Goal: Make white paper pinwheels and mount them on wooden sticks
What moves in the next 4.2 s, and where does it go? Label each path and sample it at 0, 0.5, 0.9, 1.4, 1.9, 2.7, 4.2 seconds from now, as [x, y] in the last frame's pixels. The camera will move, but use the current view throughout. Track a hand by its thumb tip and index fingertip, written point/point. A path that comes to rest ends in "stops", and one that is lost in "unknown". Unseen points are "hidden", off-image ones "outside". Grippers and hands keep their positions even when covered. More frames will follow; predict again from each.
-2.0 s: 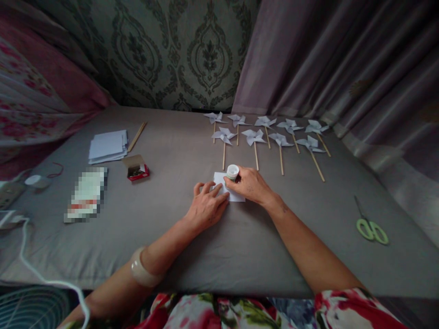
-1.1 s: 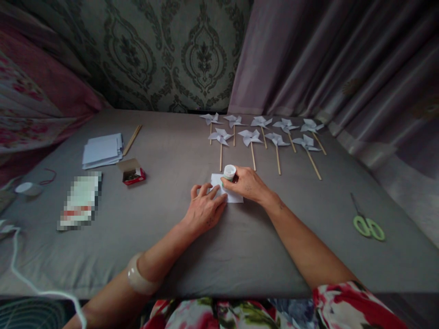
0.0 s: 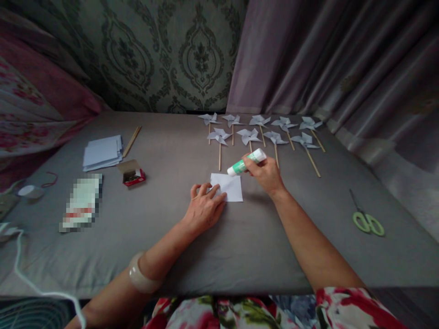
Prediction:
green and white glue stick: [246, 163] [243, 176] [238, 180] [209, 177] [157, 170] [151, 166] [151, 167]
white pinwheel paper square: [226, 187] [227, 189] [227, 189] [227, 189] [224, 189] [224, 189] [196, 185]
left hand: [223, 203]/[227, 197] [227, 192]/[225, 190] [241, 185]/[236, 176] [217, 183]/[211, 173] [163, 174]/[158, 171] [158, 169]/[151, 169] [194, 202]/[189, 196]
right hand: [242, 161]/[242, 163] [253, 170]/[250, 179] [244, 183]/[237, 184] [240, 187]/[236, 184] [237, 191]/[234, 191] [233, 198]/[230, 198] [214, 186]/[205, 189]

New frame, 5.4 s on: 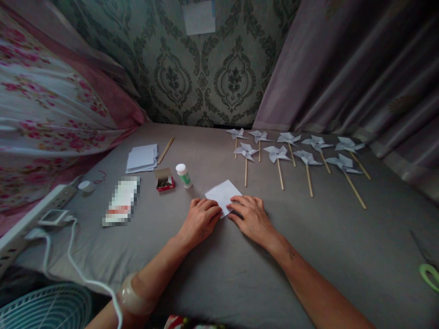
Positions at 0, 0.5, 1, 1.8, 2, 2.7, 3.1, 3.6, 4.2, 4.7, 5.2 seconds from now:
left hand: [222, 214]/[223, 213] [225, 219]/[223, 211] [223, 213]/[223, 212] [220, 212]/[221, 213] [218, 211]/[220, 213] [219, 211]/[219, 214] [221, 208]/[222, 214] [222, 209]/[226, 206] stops

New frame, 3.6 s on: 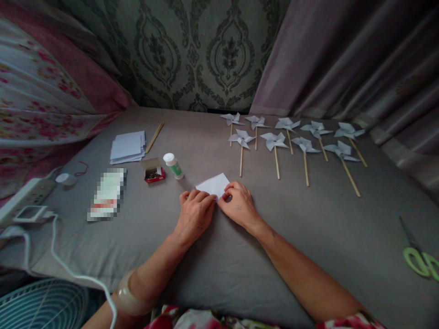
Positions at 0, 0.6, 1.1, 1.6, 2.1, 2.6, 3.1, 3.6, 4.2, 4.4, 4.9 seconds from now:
white pinwheel paper square: [214, 187] [215, 187] [215, 187] [214, 187] [215, 187] [215, 187] [214, 187] [218, 190] [225, 190] [232, 191] [235, 191]
left hand: [215, 201]/[219, 198] [216, 201]/[220, 197] [216, 201]/[220, 196] [216, 201]/[220, 197] [216, 201]/[219, 197] [216, 202]/[219, 201] [215, 204]/[217, 204] [222, 205]/[223, 200] [221, 205]/[228, 204] [221, 202]/[227, 201] [221, 199]/[228, 199]
right hand: [222, 198]/[222, 202] [222, 198]/[222, 202] [221, 198]/[222, 202] [221, 199]/[222, 202] [221, 199]/[222, 202] [226, 195]/[219, 192] [220, 196]/[216, 197] [242, 184]/[232, 182] [253, 199]/[241, 190] [249, 202]/[238, 195] [240, 208]/[240, 211]

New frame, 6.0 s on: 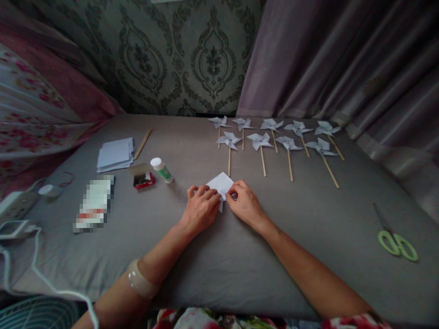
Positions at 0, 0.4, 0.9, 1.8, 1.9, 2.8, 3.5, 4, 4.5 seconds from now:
left hand: [220, 201]/[222, 200] [220, 201]/[225, 197] [219, 201]/[225, 198] [218, 202]/[226, 197] [218, 203]/[226, 197] [229, 216]/[223, 209] [206, 200]/[212, 199] [205, 192]/[210, 192] [221, 203]/[223, 201]
right hand: [229, 194]/[228, 197] [228, 194]/[228, 196] [228, 193]/[228, 196] [229, 196]/[220, 194] [228, 196]/[220, 194] [226, 194]/[220, 194] [245, 196]/[233, 187] [229, 209]/[225, 207] [228, 209]/[224, 211]

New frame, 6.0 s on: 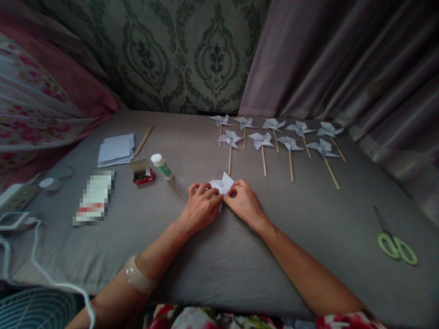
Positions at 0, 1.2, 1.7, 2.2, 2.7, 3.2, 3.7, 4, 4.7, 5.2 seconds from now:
left hand: [220, 201]/[226, 198] [220, 201]/[225, 199] [220, 202]/[224, 199] [220, 202]/[224, 198] [210, 195]/[214, 195] [220, 199]/[212, 201] [209, 186]/[208, 188] [207, 185]/[207, 186] [223, 205]/[222, 206] [223, 207]/[223, 209]
right hand: [228, 195]/[228, 198] [229, 193]/[228, 196] [230, 195]/[222, 192] [226, 195]/[221, 194] [225, 193]/[222, 197] [228, 189]/[223, 194] [247, 197]/[236, 186] [233, 203]/[229, 200] [227, 212]/[227, 211] [229, 201]/[228, 205]

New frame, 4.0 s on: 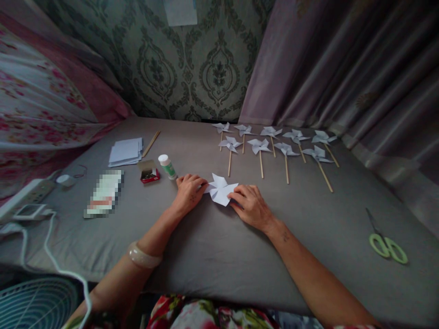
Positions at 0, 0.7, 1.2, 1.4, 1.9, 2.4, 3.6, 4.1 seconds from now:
left hand: [207, 184]/[208, 186] [222, 203]/[221, 205] [222, 205]/[222, 207] stops
right hand: [231, 202]/[227, 199] [225, 209]/[225, 210] [227, 200]/[226, 204] [227, 199]/[228, 202] [227, 198]/[229, 201] [227, 196]/[229, 201] [227, 196]/[229, 200] [226, 197]/[223, 197]

